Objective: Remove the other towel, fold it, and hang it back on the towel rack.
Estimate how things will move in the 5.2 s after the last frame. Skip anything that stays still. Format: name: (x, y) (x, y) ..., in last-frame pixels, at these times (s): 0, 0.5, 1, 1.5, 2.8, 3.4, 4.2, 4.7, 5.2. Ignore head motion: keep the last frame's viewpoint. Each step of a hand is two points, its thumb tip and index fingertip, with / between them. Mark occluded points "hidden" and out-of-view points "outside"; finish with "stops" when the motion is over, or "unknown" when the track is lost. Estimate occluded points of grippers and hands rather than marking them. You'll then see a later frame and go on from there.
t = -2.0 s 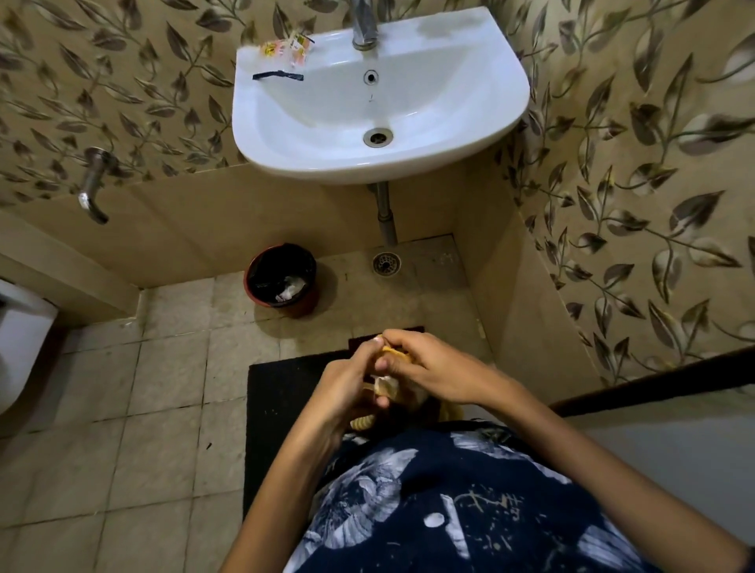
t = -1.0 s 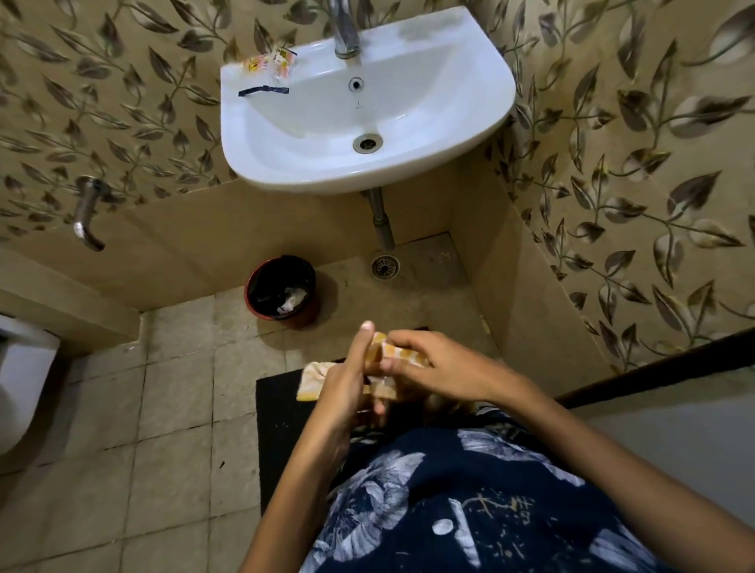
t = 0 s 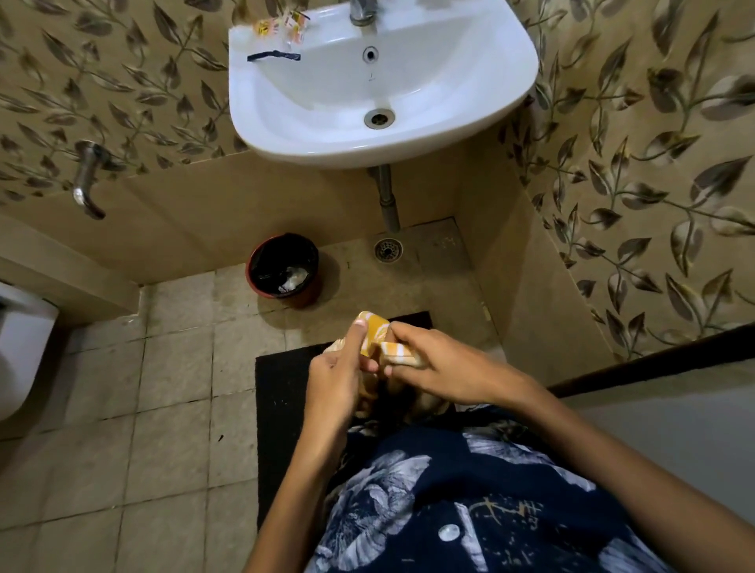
yellow and white striped towel: (380, 354) (387, 357) (394, 370) (392, 380) (395, 366) (388, 359) (383, 365) (384, 360) (401, 383)
left hand: (366, 318)/(379, 369) (348, 316)/(372, 340) (384, 311)/(398, 369) (353, 343)/(382, 379) (368, 315)/(388, 355) (321, 308)/(347, 335) (370, 325)/(393, 359) (323, 319)/(357, 341) (380, 348)/(394, 352)
right hand: (383, 368)/(387, 359) (393, 374)/(408, 364) (380, 344)/(373, 349) (409, 368)/(400, 358) (395, 337)/(401, 348) (435, 324)/(431, 331) (386, 371)/(358, 355) (406, 328)/(410, 336) (385, 349)/(378, 336)

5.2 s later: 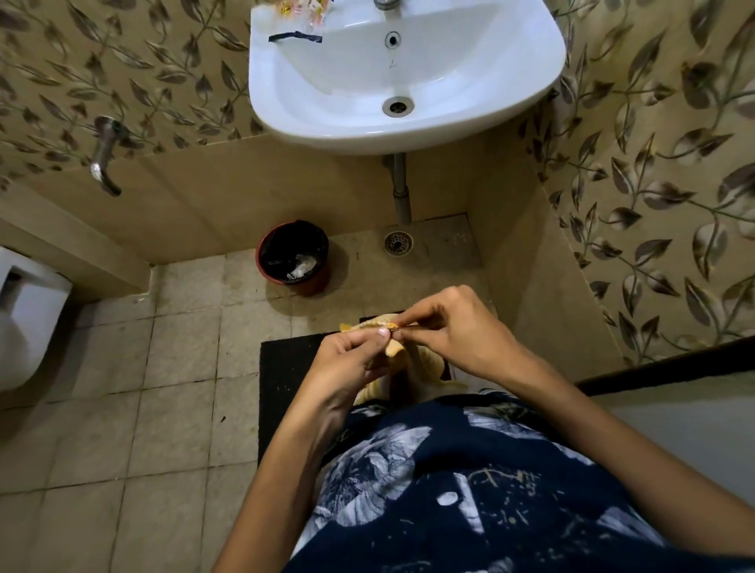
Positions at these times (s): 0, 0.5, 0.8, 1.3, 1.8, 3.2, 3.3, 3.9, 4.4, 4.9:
yellow and white striped towel: (407, 369) (410, 367) (411, 369) (418, 355) (449, 304) (442, 282) (441, 282) (448, 297) (441, 332) (474, 290)
left hand: (388, 334)/(401, 337) (387, 331)/(398, 326) (401, 330)/(408, 326) (421, 316)/(424, 331) (431, 345)/(433, 356) (421, 236)/(400, 204) (419, 238)/(401, 218) (414, 264)/(404, 299) (422, 262)/(422, 284) (404, 249)/(409, 275)
right hand: (393, 334)/(386, 321) (395, 343)/(385, 320) (398, 314)/(399, 322) (420, 274)/(413, 292) (498, 187)/(484, 192) (442, 154)/(427, 146) (441, 153)/(428, 145) (527, 131)/(506, 145) (418, 280)/(446, 287) (508, 187)/(510, 194)

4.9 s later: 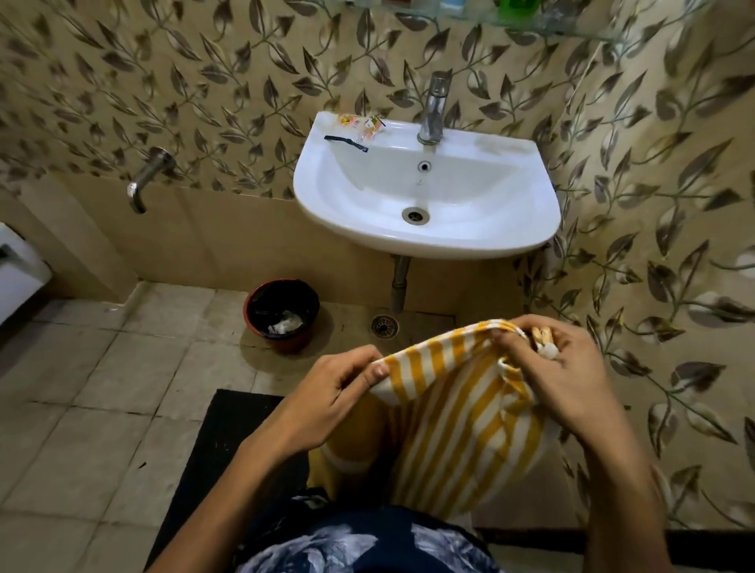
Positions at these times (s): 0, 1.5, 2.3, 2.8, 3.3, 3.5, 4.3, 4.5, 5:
yellow and white striped towel: (442, 416) (404, 426) (322, 395) (360, 376) (375, 369) (374, 363) (394, 366) (394, 371) (371, 379)
left hand: (389, 360)/(387, 382) (406, 351)/(396, 363) (347, 335)/(359, 326) (357, 315)/(349, 328) (380, 303)/(382, 318) (371, 303)/(378, 306) (305, 331)/(336, 324) (341, 345)/(351, 353) (353, 423)/(385, 339)
right hand: (490, 330)/(491, 339) (391, 361)/(379, 345) (338, 341)/(332, 328) (422, 324)/(415, 325) (396, 316)/(391, 312) (411, 309)/(403, 301) (444, 302)/(424, 301) (448, 304)/(428, 303) (382, 328)/(386, 303)

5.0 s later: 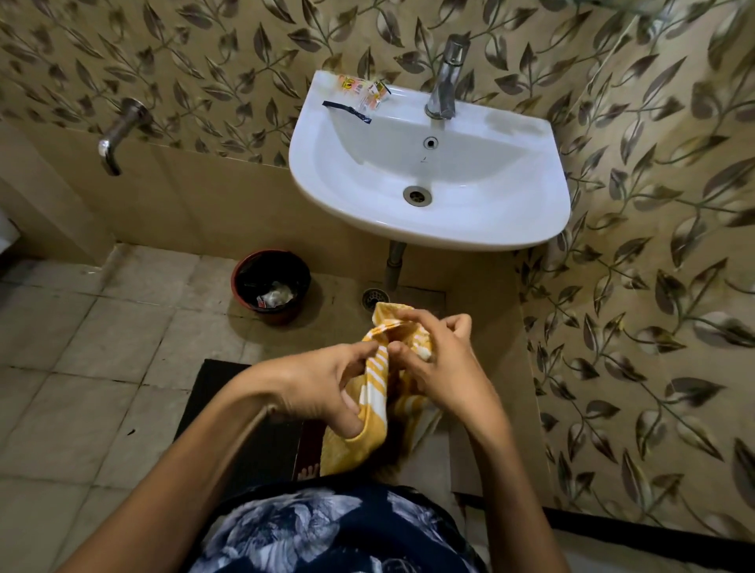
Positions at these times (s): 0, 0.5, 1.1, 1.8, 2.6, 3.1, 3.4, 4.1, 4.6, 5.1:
yellow and white striped towel: (375, 396) (347, 399) (344, 398) (369, 381) (385, 366) (374, 366) (365, 376) (384, 378) (414, 380) (393, 382)
left hand: (359, 451)/(390, 349) (373, 411)/(381, 358) (375, 362)/(378, 349) (352, 399)/(348, 369) (313, 342)/(237, 305) (258, 314)/(237, 304) (302, 299)/(224, 310) (276, 366)/(238, 344) (367, 384)/(366, 367) (337, 362)/(348, 365)
right hand: (388, 341)/(392, 312) (374, 355)/(380, 329) (355, 387)/(365, 324) (434, 337)/(424, 317) (518, 339)/(517, 311) (524, 354)/(526, 315) (503, 356)/(501, 320) (501, 349)/(509, 340) (480, 332)/(493, 329) (489, 335)/(496, 331)

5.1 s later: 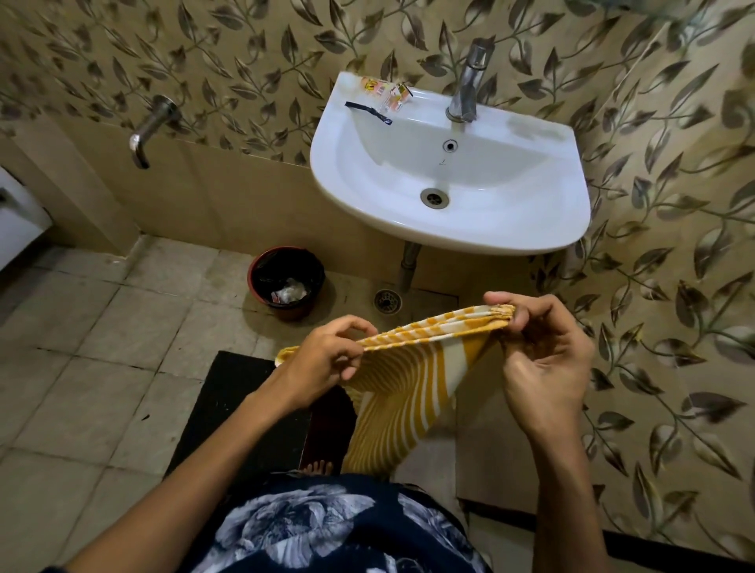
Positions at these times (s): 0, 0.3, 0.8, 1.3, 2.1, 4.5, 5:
yellow and white striped towel: (403, 378) (393, 365) (374, 332) (337, 340) (398, 326) hidden hidden
left hand: (349, 357)/(360, 360) (335, 344)/(363, 315) (352, 314)/(357, 253) (354, 264)/(341, 235) (325, 272)/(330, 259) unknown
right hand: (502, 336)/(509, 332) (499, 340)/(477, 316) (443, 338)/(425, 320) (354, 348)/(382, 297) (446, 296)/(486, 281) unknown

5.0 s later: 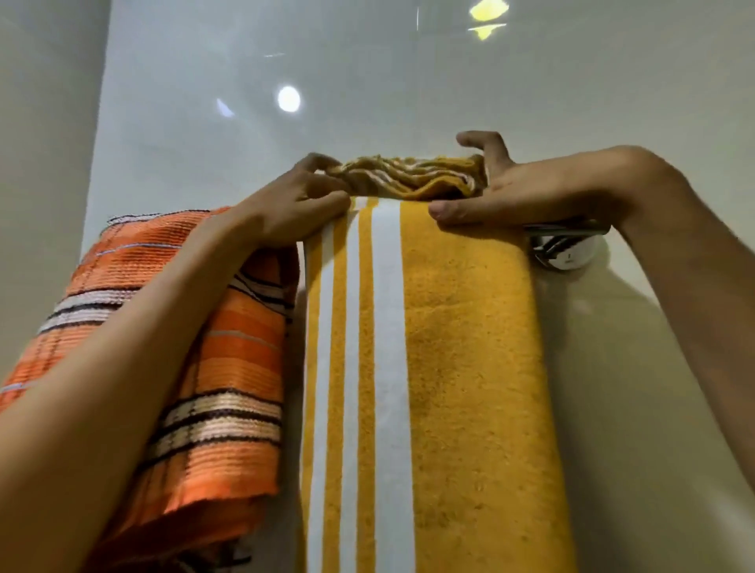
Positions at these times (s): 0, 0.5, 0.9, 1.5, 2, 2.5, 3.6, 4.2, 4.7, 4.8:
yellow and white striped towel: (427, 372) (434, 378) (424, 400) (436, 388) (430, 386) (445, 391) (428, 405) (416, 422) (398, 427) (403, 430)
left hand: (357, 196)/(361, 199) (363, 205)/(335, 246) (380, 182)/(352, 212) (357, 202)/(360, 200) (372, 202)/(362, 230) (354, 212)/(361, 209) (351, 219)/(352, 208) (345, 206)/(344, 211) (352, 186)/(329, 212) (358, 194)/(326, 220)
right hand: (431, 209)/(446, 141) (437, 207)/(429, 230) (439, 205)/(439, 230) (455, 190)/(451, 201) (494, 203)/(472, 223) (473, 199)/(468, 215) (496, 208)/(479, 215) (495, 211)/(482, 226) unknown

